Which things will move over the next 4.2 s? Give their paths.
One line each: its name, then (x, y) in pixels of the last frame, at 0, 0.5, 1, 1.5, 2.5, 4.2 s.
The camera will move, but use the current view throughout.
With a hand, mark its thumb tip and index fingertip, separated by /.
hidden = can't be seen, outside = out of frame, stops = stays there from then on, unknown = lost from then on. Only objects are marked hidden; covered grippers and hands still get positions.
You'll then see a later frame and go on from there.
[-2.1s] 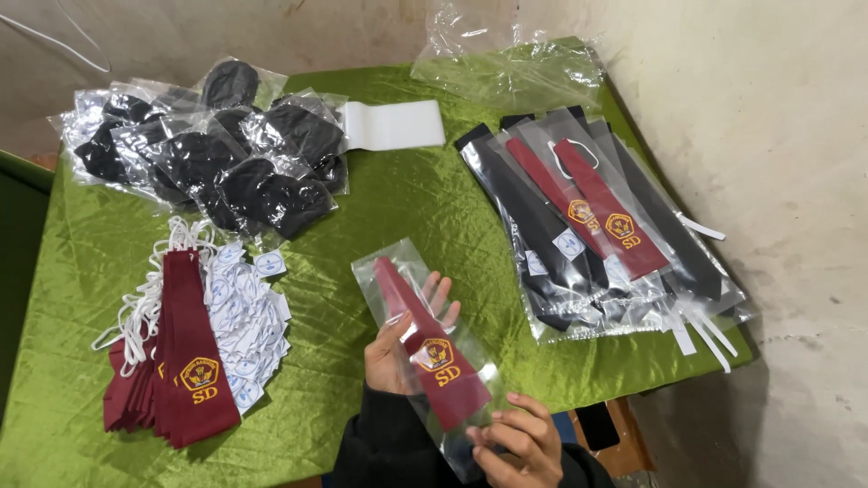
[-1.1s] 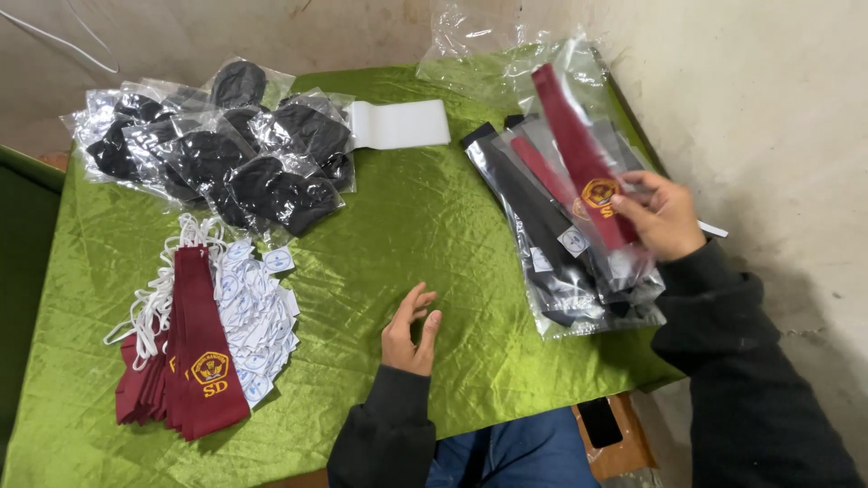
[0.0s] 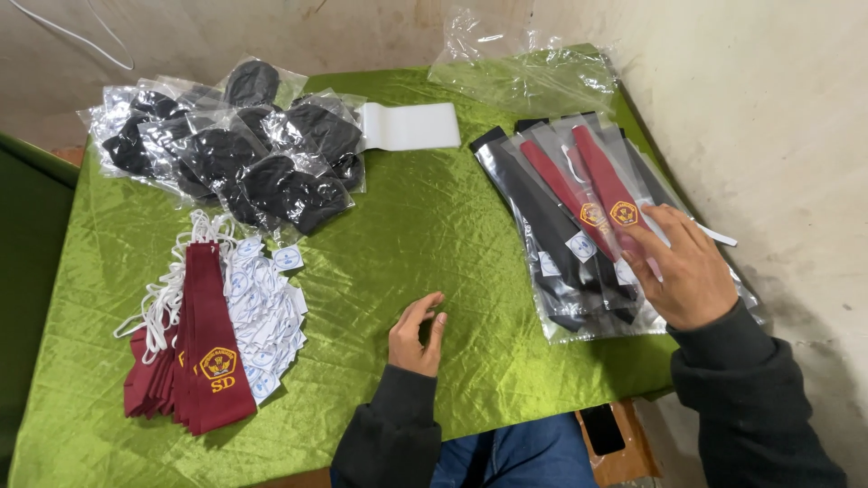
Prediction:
maroon SD tie with white cord: (210, 336) (210, 336) (210, 336) (210, 336) (216, 308) (145, 258)
left hand: (441, 313)/(439, 294) (440, 314)/(439, 296) (427, 314)/(433, 300) (211, 258)/(178, 249) (208, 251)/(182, 243) (55, 234)/(27, 195)
right hand: (625, 250)/(628, 228) (422, 271)/(420, 255) (424, 222)/(423, 232) (433, 212)/(430, 221) stops

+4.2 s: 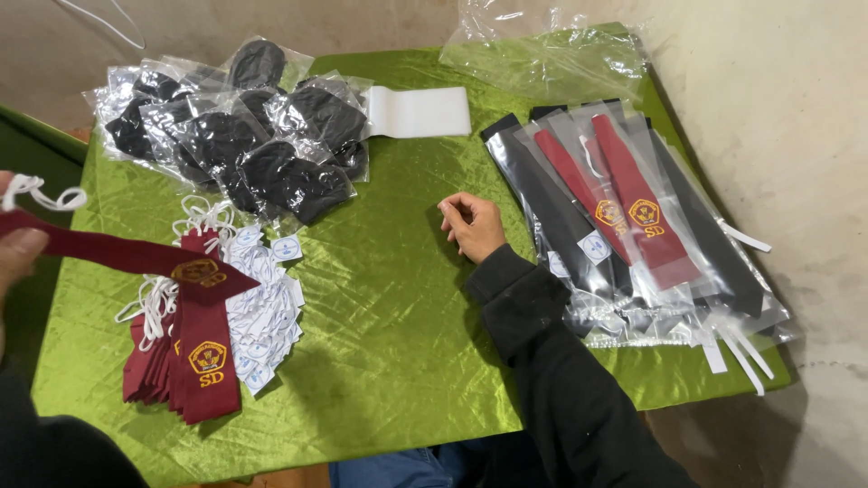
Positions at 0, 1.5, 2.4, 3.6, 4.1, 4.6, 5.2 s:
maroon SD tie with white cord: (129, 255) (391, 296) (398, 298) (415, 292) (423, 284) (425, 289) (417, 287)
clear plastic sleeve: hidden hidden (417, 157) (412, 173) (408, 180) stops
left hand: (43, 225)/(15, 184) (390, 209)/(386, 191) (403, 219)/(394, 194) (411, 210)/(414, 231) (408, 209)/(425, 218) (410, 214)/(423, 228) (419, 209)/(418, 239)
right hand: (446, 205)/(440, 212) (445, 153)/(447, 136) (440, 179)/(442, 157) (436, 207)/(439, 194) (436, 204)/(459, 182) (438, 209)/(455, 188) (439, 203)/(460, 206)

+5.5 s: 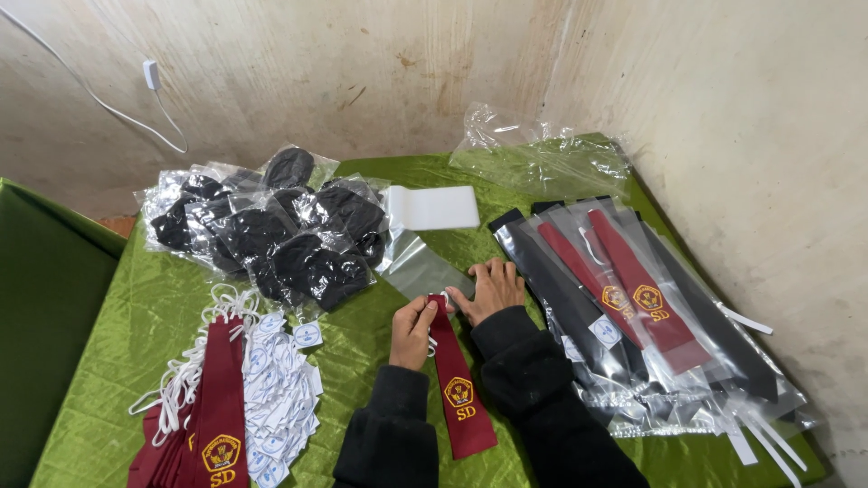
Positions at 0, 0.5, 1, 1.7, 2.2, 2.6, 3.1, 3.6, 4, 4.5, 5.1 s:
maroon SD tie with white cord: (454, 373) (453, 375) (453, 376) (456, 379) (457, 377) (453, 380) (454, 381) (454, 378) (455, 363) (472, 317) (426, 306)
clear plastic sleeve: hidden hidden hidden (437, 256) (442, 226) (439, 238) (437, 220) (431, 209) (439, 208) stops
left hand: (440, 299)/(440, 326) (445, 305)/(442, 330) (445, 305)/(438, 328) (451, 312)/(450, 309) (445, 308)/(441, 314) (445, 308)/(443, 316) (455, 317)/(448, 324) (452, 311)/(449, 321) (421, 296)/(430, 303) (397, 297)/(416, 318) (346, 290)/(370, 282)
right hand: (453, 288)/(475, 277) (454, 283)/(475, 278) (451, 278)/(467, 280) (457, 274)/(472, 257) (496, 208)/(496, 195) (481, 258)/(472, 253) (455, 234)/(472, 225) (432, 232)/(443, 216) (436, 326)/(441, 283) (471, 311)/(461, 295) (475, 321)/(479, 312)

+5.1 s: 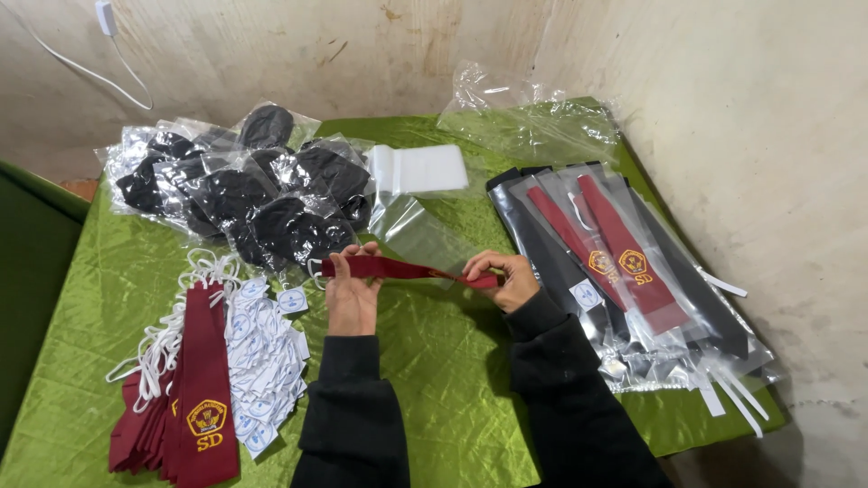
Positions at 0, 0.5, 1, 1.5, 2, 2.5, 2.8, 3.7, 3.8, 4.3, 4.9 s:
maroon SD tie with white cord: (414, 271) (425, 302) (409, 287) (414, 271) (418, 272) (418, 269) (422, 272) (423, 278) (427, 282) (438, 290) (467, 291)
left hand: (331, 254)/(356, 247) (386, 262)/(383, 239) (332, 259)/(343, 238) (398, 259)/(416, 259) (427, 277)/(422, 266) (389, 264)/(395, 251) (402, 268)/(401, 253) (379, 263)/(394, 263) (367, 263)/(375, 248) (356, 264)/(358, 243) (367, 263)/(382, 250)
right hand: (462, 286)/(467, 277) (478, 251)/(466, 251) (443, 295)/(443, 259) (448, 283)/(457, 285) (449, 274)/(457, 280) (466, 256)/(472, 265) (458, 265)/(463, 269) (451, 269)/(458, 282) (449, 267)/(468, 293) (459, 275)/(458, 257) (436, 282)/(439, 295)

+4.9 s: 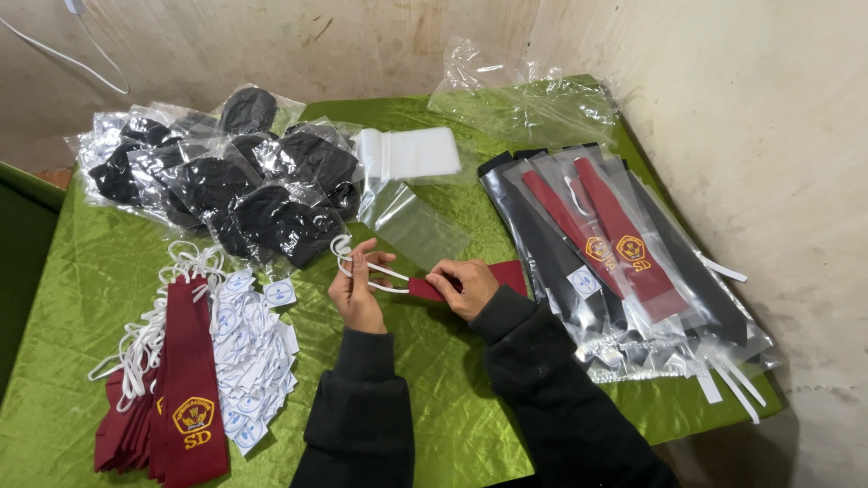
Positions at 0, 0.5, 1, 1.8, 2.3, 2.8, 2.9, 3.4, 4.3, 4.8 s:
maroon SD tie with white cord: (461, 282) (467, 278) (460, 269) (456, 281) (413, 275) (403, 273) (399, 277) (401, 273) (393, 265) (385, 292)
left hand: (356, 254)/(372, 240) (290, 265)/(323, 252) (375, 254)/(339, 234) (412, 259)/(425, 251) (395, 258)/(419, 255) (380, 255)/(403, 253) (341, 254)/(388, 246) (364, 256)/(409, 248) (365, 251)/(402, 249) (338, 250)/(355, 237)
right hand: (429, 272)/(432, 286) (443, 265)/(457, 282) (446, 252)/(449, 268) (428, 272)/(436, 282) (430, 274)/(439, 285) (433, 275)/(444, 285) (433, 279)/(441, 286) (437, 267)/(444, 284) (443, 255)/(448, 280) (437, 291)/(457, 312)

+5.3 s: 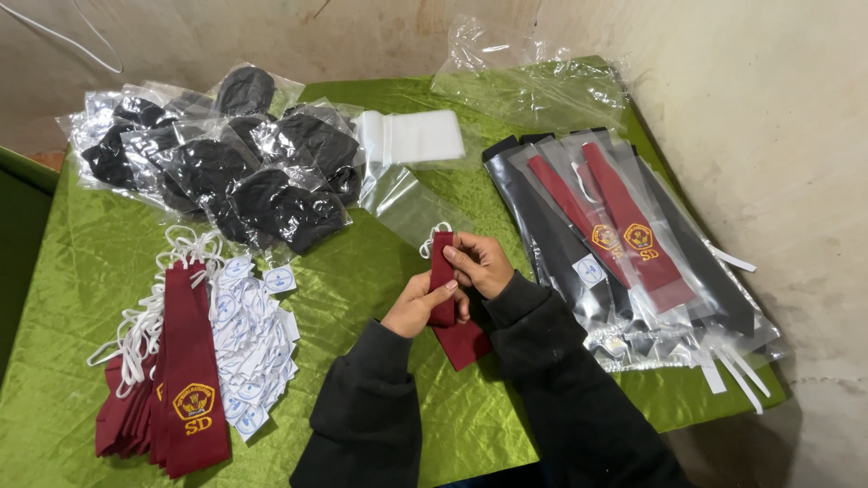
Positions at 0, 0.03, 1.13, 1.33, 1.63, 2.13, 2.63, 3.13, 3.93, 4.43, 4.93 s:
maroon SD tie with white cord: (448, 301) (448, 301) (457, 311) (450, 308) (469, 315) (466, 318) (425, 281) (409, 272) (434, 291) (476, 277) (450, 293)
left hand: (461, 280)/(470, 282) (461, 279)/(470, 282) (425, 261)/(417, 247) (407, 248)/(387, 248) (393, 247)/(400, 220) (420, 254)/(437, 244) (395, 245)/(420, 237) (379, 242)/(397, 237) (444, 272)/(460, 279) (477, 331)/(475, 345) (436, 268)/(445, 243)
right hand: (448, 246)/(445, 259) (449, 245)/(445, 259) (432, 273)/(435, 275) (435, 270)/(431, 272) (432, 266)/(424, 271) (422, 274)/(419, 274) (427, 279)/(423, 283) (422, 301)/(415, 281) (451, 240)/(436, 258) (513, 207)/(486, 211) (436, 262)/(422, 284)

